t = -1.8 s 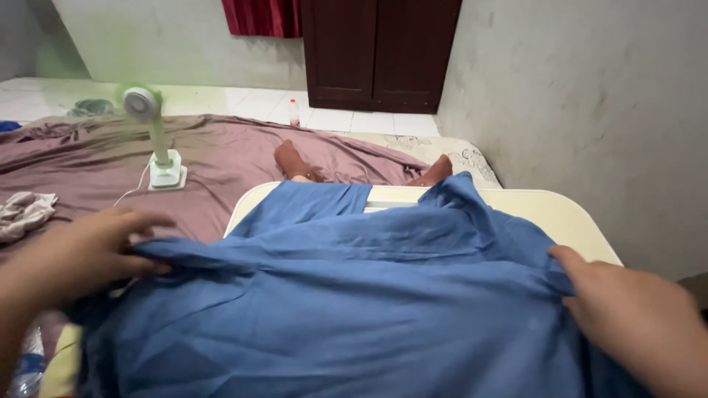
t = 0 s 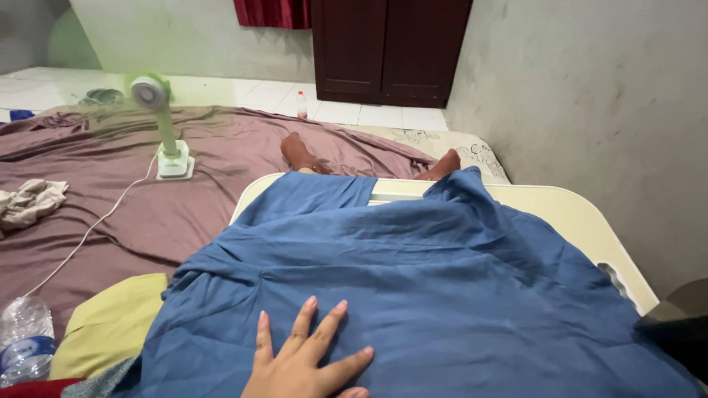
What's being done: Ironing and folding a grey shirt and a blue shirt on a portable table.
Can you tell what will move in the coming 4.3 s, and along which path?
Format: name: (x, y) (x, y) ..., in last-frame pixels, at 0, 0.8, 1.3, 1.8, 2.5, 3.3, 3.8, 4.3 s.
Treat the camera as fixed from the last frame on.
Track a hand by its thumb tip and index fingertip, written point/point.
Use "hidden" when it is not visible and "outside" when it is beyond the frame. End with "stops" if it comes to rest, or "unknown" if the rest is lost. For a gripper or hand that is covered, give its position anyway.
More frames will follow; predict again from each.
black clothes iron: hidden hidden (362, 336) (444, 325) (654, 236) (673, 208) stops
left hand: outside/(367, 353) (356, 395)/(360, 345) (247, 338)/(249, 286) (269, 339)/(270, 293) (266, 342)/(262, 298) (256, 339)/(244, 305) (278, 234)/(279, 222) (291, 195)/(260, 157)

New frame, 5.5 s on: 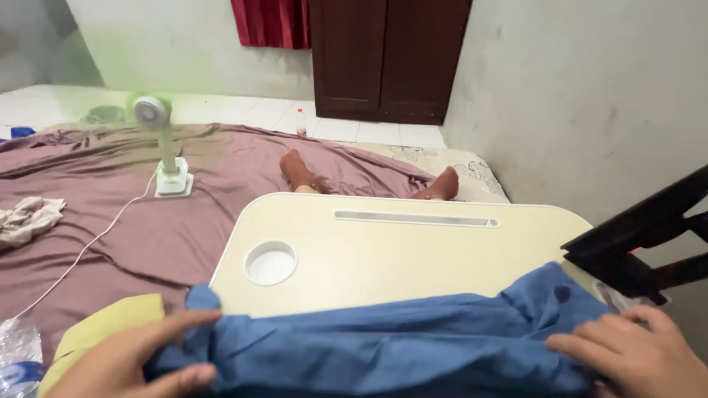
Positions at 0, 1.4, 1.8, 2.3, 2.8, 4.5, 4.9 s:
blue shirt: (382, 348) (400, 355) (404, 354) (399, 356) (399, 357) (418, 355) (410, 363)
left hand: (196, 372)/(211, 321) (233, 377)/(248, 366) (229, 363)/(263, 342) (222, 369)/(258, 341) (207, 366)/(245, 337) outside/(341, 370) (210, 393)/(222, 338)
right hand: (603, 384)/(558, 341) outside/(524, 395) (518, 390)/(510, 343) (538, 308)/(521, 276) (560, 304)/(557, 276) (507, 369)/(498, 327) (523, 362)/(518, 338)

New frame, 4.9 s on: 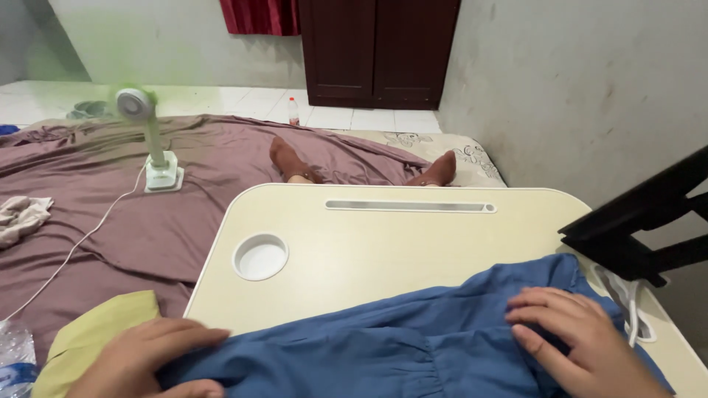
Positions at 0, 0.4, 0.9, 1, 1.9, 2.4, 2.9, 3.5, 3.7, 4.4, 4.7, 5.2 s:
blue shirt: (404, 348) (403, 347) (391, 332) (386, 330) (381, 319) stops
black clothes iron: (645, 223) (645, 223) (645, 223) (645, 223) (651, 218) (511, 211) (301, 303) (375, 294) (384, 338) (558, 303) (593, 280) (380, 340)
left hand: (202, 385)/(213, 330) (236, 366)/(211, 324) (284, 295)/(269, 233) (283, 300)/(269, 235) (277, 340)/(278, 276) (231, 312)/(208, 248) (221, 297)/(225, 256) (260, 317)/(264, 273) (258, 318)/(263, 274) stops
right hand: (517, 343)/(512, 319) (500, 345)/(511, 318) (538, 313)/(532, 279) (506, 334)/(491, 289) (670, 251)/(684, 239) (573, 221)/(557, 170) (347, 284)/(327, 253) (411, 286)/(372, 239) (471, 346)/(398, 323) (583, 281)/(588, 240) (626, 260)/(627, 220) (416, 318)/(367, 292)

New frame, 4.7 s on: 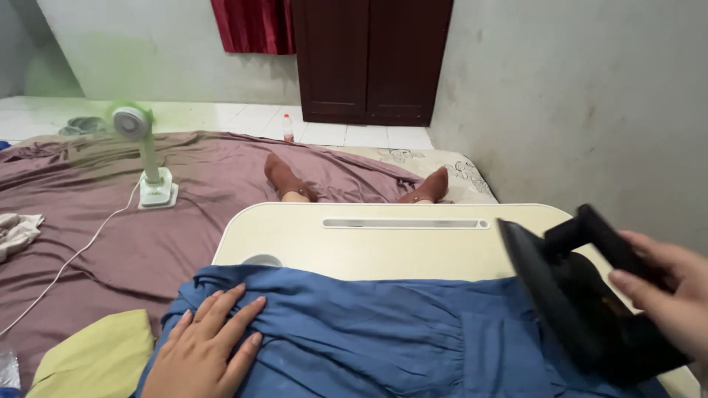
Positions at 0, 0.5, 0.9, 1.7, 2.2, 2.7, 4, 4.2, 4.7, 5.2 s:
black clothes iron: (581, 298) (377, 361) (377, 347) (468, 327) (511, 336) (510, 334) (564, 336) (594, 291) (630, 235) (630, 222)
right hand: (611, 279)/(610, 240) (413, 338)/(365, 312) (409, 330)/(363, 307) (509, 321)/(463, 282) (556, 335)/(501, 293) (550, 328)/(513, 288) (605, 322)/(569, 277) (632, 275)/(621, 234) (651, 262)/(672, 246) (628, 259)/(669, 245)

